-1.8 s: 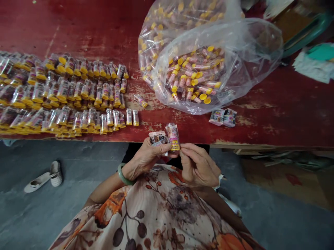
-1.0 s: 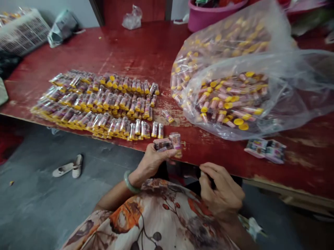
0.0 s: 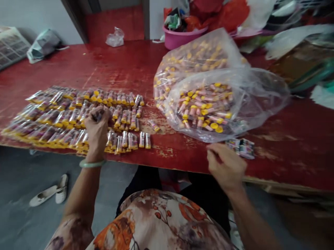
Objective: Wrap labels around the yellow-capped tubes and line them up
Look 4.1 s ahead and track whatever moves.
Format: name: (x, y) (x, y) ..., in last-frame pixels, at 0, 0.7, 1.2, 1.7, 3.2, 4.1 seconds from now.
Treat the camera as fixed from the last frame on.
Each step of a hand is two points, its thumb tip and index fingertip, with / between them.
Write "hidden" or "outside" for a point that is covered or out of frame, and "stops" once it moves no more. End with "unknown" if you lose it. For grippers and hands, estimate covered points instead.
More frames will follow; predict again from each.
stack of printed label sleeves: (97, 114) (157, 145) (163, 152) (158, 150) (164, 161) (166, 163)
yellow-capped tube: hidden (214, 148) (192, 168) (190, 174) (181, 164) (182, 165)
left hand: (113, 109)/(112, 115) (171, 147)/(166, 148) (177, 154)/(173, 157) (174, 150)/(166, 152) (181, 169)/(174, 166) (183, 171)/(179, 168)
right hand: (209, 149)/(203, 148) (220, 133)/(215, 134) (182, 156)/(182, 159) (199, 175)/(197, 171) (168, 178)/(187, 155) (188, 175)/(185, 171)

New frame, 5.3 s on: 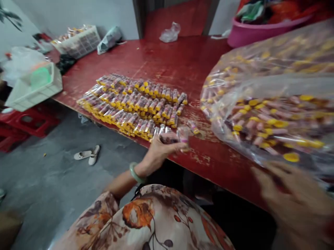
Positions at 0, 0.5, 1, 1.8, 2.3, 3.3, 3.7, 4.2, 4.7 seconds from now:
stack of printed label sleeves: (168, 138) (170, 136) (171, 134) (203, 158) (198, 156) (198, 156) (198, 157) (199, 157) (205, 167)
yellow-capped tube: hidden hidden (256, 170) (221, 189) (231, 186) (241, 192) (228, 189) (216, 171) (225, 178)
left hand: (186, 143)/(179, 143) (137, 102)/(130, 98) (182, 131)/(182, 131) (221, 168)/(211, 163) (218, 165)/(207, 159) (216, 162)/(208, 159) (220, 168)/(210, 162) (221, 171)/(210, 165) (228, 186)/(217, 175)

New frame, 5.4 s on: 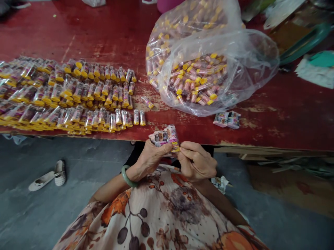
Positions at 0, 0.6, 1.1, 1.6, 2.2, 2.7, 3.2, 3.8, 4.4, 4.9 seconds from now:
stack of printed label sleeves: (159, 138) (151, 138) (9, 82) (5, 81) (146, 121) (157, 121) (153, 121) (155, 125) (150, 128) (154, 129)
yellow-capped tube: (173, 138) (164, 137) (27, 79) hidden hidden hidden hidden hidden hidden hidden
yellow-capped tube: hidden hidden hidden hidden hidden (179, 139) (177, 180) (190, 143) (178, 143) (171, 132)
left hand: (173, 143)/(170, 140) (168, 141)/(165, 141) (49, 87)/(34, 90) (35, 76)/(41, 83) (156, 119)/(153, 119) (169, 122)/(165, 121) (165, 125)/(159, 121) (167, 124)/(162, 124) (167, 129)/(163, 128) (171, 132)/(167, 129)
right hand: (181, 148)/(178, 153) (171, 148)/(167, 145) unknown

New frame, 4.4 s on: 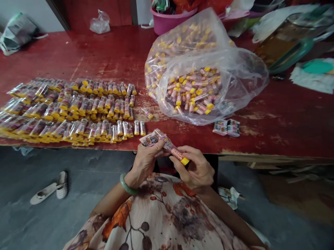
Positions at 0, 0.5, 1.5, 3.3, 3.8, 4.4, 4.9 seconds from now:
stack of printed label sleeves: (150, 140) (153, 141) (156, 147) (150, 147) (32, 111) (86, 132) (149, 135)
yellow-capped tube: (176, 153) (169, 143) (171, 145) (165, 145) (52, 107) hidden hidden
left hand: (166, 140)/(162, 139) (169, 144)/(166, 140) (175, 153)/(172, 150) (169, 152)/(168, 150) (60, 112)/(53, 118) (92, 124)/(96, 126) (159, 135)/(155, 132)
right hand: (172, 158)/(181, 154) (180, 155)/(177, 146) (180, 155)/(178, 151) (176, 155)/(171, 151) (174, 157)/(171, 155) (200, 108)/(197, 110) (198, 108)/(197, 106)

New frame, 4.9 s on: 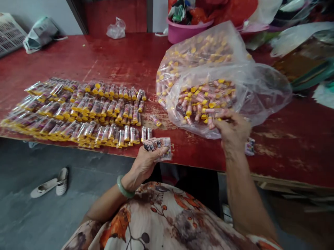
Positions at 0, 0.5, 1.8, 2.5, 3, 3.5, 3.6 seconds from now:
stack of printed label sleeves: (158, 146) (161, 147) (159, 148) (156, 151) (155, 152) (160, 154) (161, 155)
yellow-capped tube: (221, 115) (180, 163) (187, 173) (190, 170) (179, 166) (175, 160) (176, 161)
left hand: (169, 147)/(164, 143) (175, 150)/(172, 146) (168, 147)/(163, 148) (169, 151)/(166, 153) (172, 157)/(166, 155) (178, 164)/(171, 161) (180, 167)/(173, 162)
right hand: (211, 121)/(210, 118) (174, 154)/(173, 149) (193, 176)/(194, 172) (196, 176)/(200, 172) (178, 178)/(184, 177) (182, 175)/(181, 164) (184, 174)/(184, 166)

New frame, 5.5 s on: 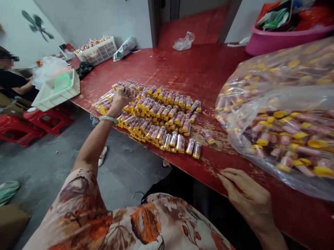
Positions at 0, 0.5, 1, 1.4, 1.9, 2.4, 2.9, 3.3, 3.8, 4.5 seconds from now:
stack of printed label sleeves: (124, 92) (131, 95) (151, 122) (177, 156) (178, 155) (199, 158) (215, 165) (204, 160) (207, 162) (204, 165)
yellow-capped tube: (208, 137) (208, 137) (208, 137) (211, 135) (197, 126) (205, 129) stops
yellow-capped tube: hidden hidden hidden hidden hidden hidden (234, 196) (244, 195) (247, 203) (233, 198)
right hand: (222, 176)/(219, 176) (224, 179)/(222, 180) (227, 143)/(224, 145) (209, 136)/(209, 135) (197, 130)/(198, 132) (269, 150)/(269, 142) (225, 185)/(223, 181) (244, 188)/(241, 183) (246, 211)/(260, 208) (225, 199)/(242, 203)

